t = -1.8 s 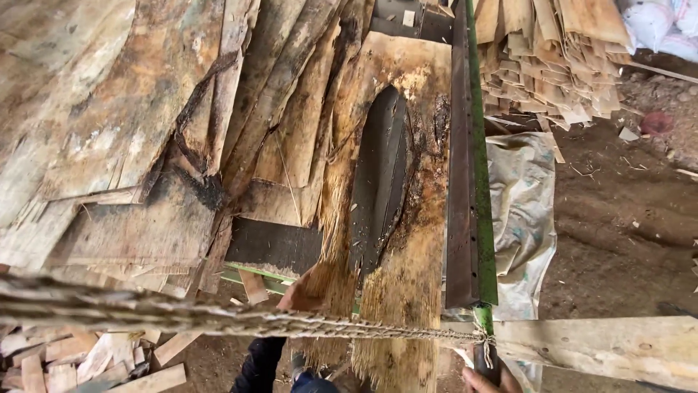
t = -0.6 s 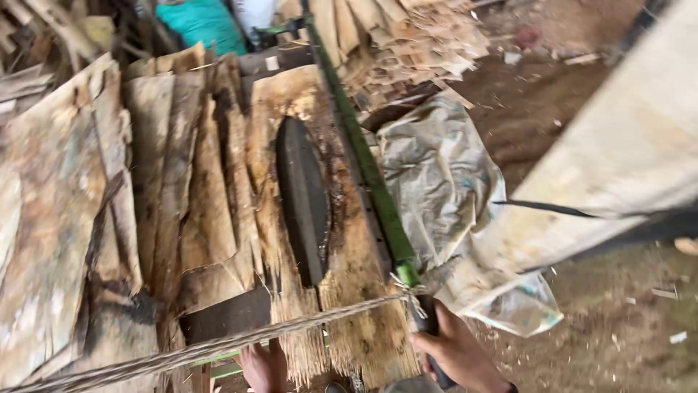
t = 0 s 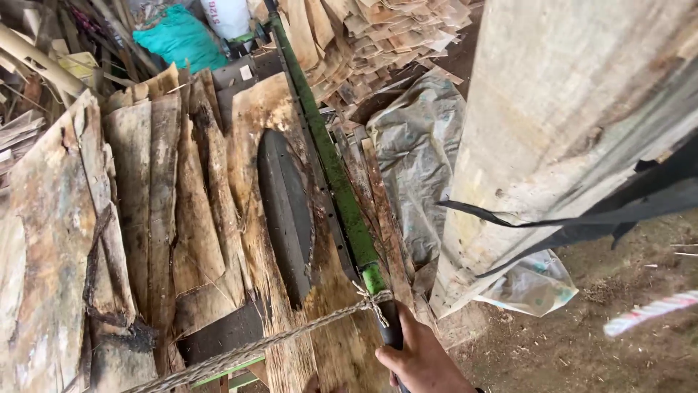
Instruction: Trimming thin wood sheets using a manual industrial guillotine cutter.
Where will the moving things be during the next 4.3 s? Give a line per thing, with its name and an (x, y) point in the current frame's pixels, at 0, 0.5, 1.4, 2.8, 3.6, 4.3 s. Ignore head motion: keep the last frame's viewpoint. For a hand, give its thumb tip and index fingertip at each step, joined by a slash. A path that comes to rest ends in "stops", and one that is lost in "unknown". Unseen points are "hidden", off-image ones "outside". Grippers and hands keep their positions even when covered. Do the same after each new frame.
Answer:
thin wood veneer sheet with dark knot defect: hidden hidden (307, 236) (305, 228) (306, 227) (312, 219)
right hand: (375, 352)/(380, 305) (379, 348)/(387, 304) (387, 346)/(396, 305) (381, 350)/(387, 306) (385, 346)/(392, 302) (396, 344)/(402, 312)

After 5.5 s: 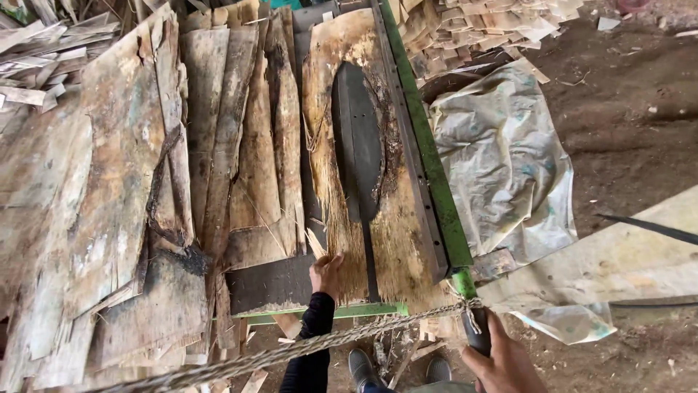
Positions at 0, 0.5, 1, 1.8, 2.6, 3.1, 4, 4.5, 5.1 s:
thin wood veneer sheet with dark knot defect: (371, 164) (365, 151) (371, 161) (353, 173) (348, 209) (325, 210) (325, 190) (331, 194) (337, 195)
green guillotine blade lever with black handle: (420, 147) (466, 148) (427, 152) (384, 161) (395, 162) stops
left hand: (340, 253)/(340, 258) (341, 247)/(342, 252) (345, 252)/(344, 264) (347, 256)/(345, 263) (340, 309)/(333, 302) (348, 306)/(354, 303) (308, 343)/(303, 342) (308, 290)/(320, 285) (323, 293)/(325, 281)
right hand: (470, 356)/(466, 345) (447, 342)/(464, 315) (454, 339)/(470, 313) (481, 344)/(487, 320) (402, 316)/(420, 295) (331, 328)/(334, 289) (419, 310)/(427, 281) (460, 328)/(464, 308) (455, 300)/(491, 288)

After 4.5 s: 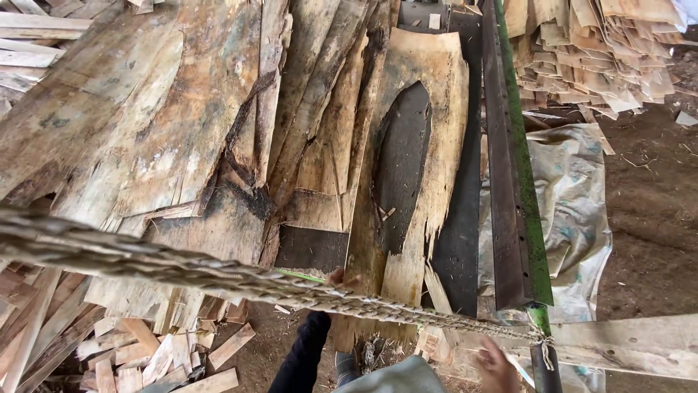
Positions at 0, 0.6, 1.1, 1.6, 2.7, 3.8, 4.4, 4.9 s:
thin wood veneer sheet with dark knot defect: (395, 186) (408, 189) (409, 194) (419, 214) (414, 207) (415, 201) (413, 198) (422, 191)
green guillotine blade lever with black handle: (515, 180) (515, 180) (515, 180) (515, 180) (510, 163) (499, 158) (496, 160) (493, 164)
left hand: (341, 268)/(350, 268) (364, 275)/(366, 264) (372, 307)/(368, 286) (366, 316)/(374, 296) (369, 287)/(368, 273) (376, 295)/(381, 282) stops
right hand: (476, 354)/(483, 337) (485, 326)/(519, 327) (460, 336)/(470, 346) (480, 388)/(481, 387) (525, 357)/(536, 336) (523, 351)/(534, 326) (525, 352)/(540, 325) (494, 352)/(509, 337)

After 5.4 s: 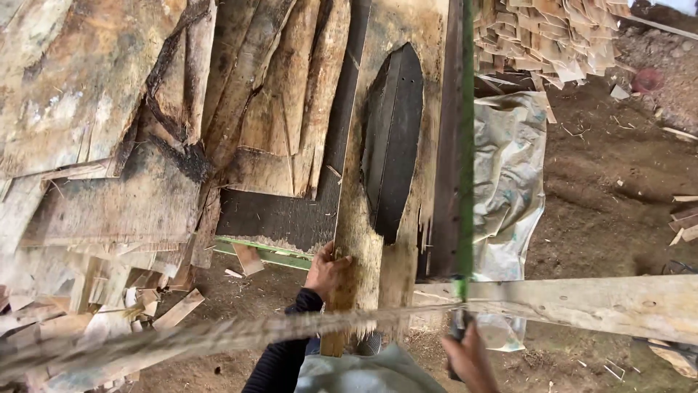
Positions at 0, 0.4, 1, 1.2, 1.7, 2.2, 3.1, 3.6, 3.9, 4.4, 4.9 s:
thin wood veneer sheet with dark knot defect: (387, 164) (384, 160) (376, 162) (383, 166) (384, 170) (379, 171) (382, 191) (385, 190) stops
green guillotine blade lever with black handle: (458, 147) (469, 143) (478, 148) (478, 148) (478, 148) (478, 148) (473, 137) (477, 132) (484, 137) (508, 148) (525, 146)
left hand: (344, 265)/(351, 260) (348, 255)/(335, 238) (328, 257)/(328, 250) (334, 258)/(322, 241) (396, 286)/(388, 255) (359, 275)/(346, 253) (320, 273)/(323, 257) (334, 290)/(325, 270) (341, 294)/(325, 273) (347, 302)/(343, 294) (356, 294)/(339, 274)
right hand: (445, 338)/(456, 326) (469, 336)/(478, 324) (460, 309)/(471, 294) (435, 298)/(459, 287) (418, 306)/(415, 307) (468, 347)/(456, 339) (472, 333)/(478, 312) (479, 336)/(484, 309) (470, 336)/(476, 308) (474, 342)/(479, 305) (486, 345)/(490, 306)

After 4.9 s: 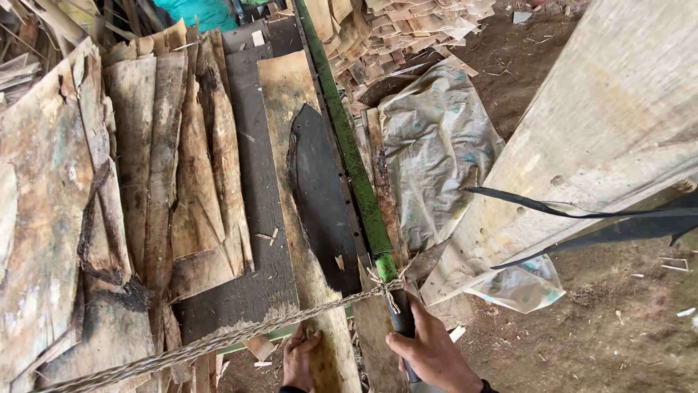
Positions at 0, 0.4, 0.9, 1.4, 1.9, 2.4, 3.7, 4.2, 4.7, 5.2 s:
thin wood veneer sheet with dark knot defect: (308, 224) (309, 215) (314, 225) (315, 222) (311, 229) (314, 231) (332, 218) (337, 219) (348, 214) (335, 199)
green guillotine blade lever with black handle: (349, 147) (351, 145) (325, 161) (326, 163) (307, 168) (297, 170) (285, 176) (291, 175) (322, 171) (294, 174)
left hand: (319, 334)/(306, 322) (318, 327)/(318, 327) (322, 326)/(315, 321) (339, 325)/(323, 305) (334, 324)/(322, 306) (344, 336)/(335, 317) (359, 307)/(351, 293) (365, 304)/(357, 291) (363, 313)/(360, 296) (356, 275)/(347, 258)
right hand: (389, 336)/(394, 295) (393, 338)/(393, 295) (389, 335)/(397, 293) (403, 332)/(413, 306) (400, 328)/(409, 295) (398, 326)/(410, 292) (387, 329)/(401, 295) (397, 327)/(410, 299) (411, 327)/(420, 297) (393, 320)/(410, 297)

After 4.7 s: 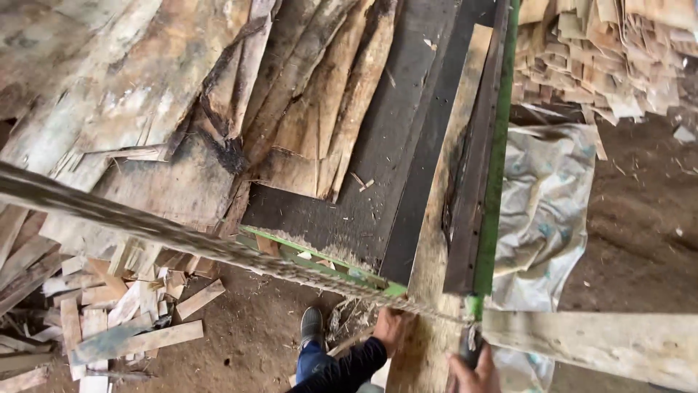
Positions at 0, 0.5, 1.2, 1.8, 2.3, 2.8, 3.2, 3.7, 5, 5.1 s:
thin wood veneer sheet with dark knot defect: (438, 213) (429, 191) (443, 194) (430, 208) (396, 226) (386, 198) (339, 231) (265, 239) (271, 211) (272, 215)
green guillotine blade lever with black handle: (485, 169) (487, 162) (507, 174) (507, 174) (507, 174) (507, 174) (507, 174) (507, 174) (519, 163) (515, 163)
left hand: (402, 306)/(400, 288) (406, 268)/(404, 248) (399, 267)/(407, 260) (418, 257)/(415, 262) (397, 223)/(400, 232) (413, 259)/(415, 271) (316, 253)/(346, 239) (169, 197)/(185, 192) (215, 223)/(223, 224) (266, 225)/(269, 222)
right hand: (450, 349)/(470, 329) (460, 340)/(477, 328) (441, 331)/(447, 313) outside/(447, 391) unknown

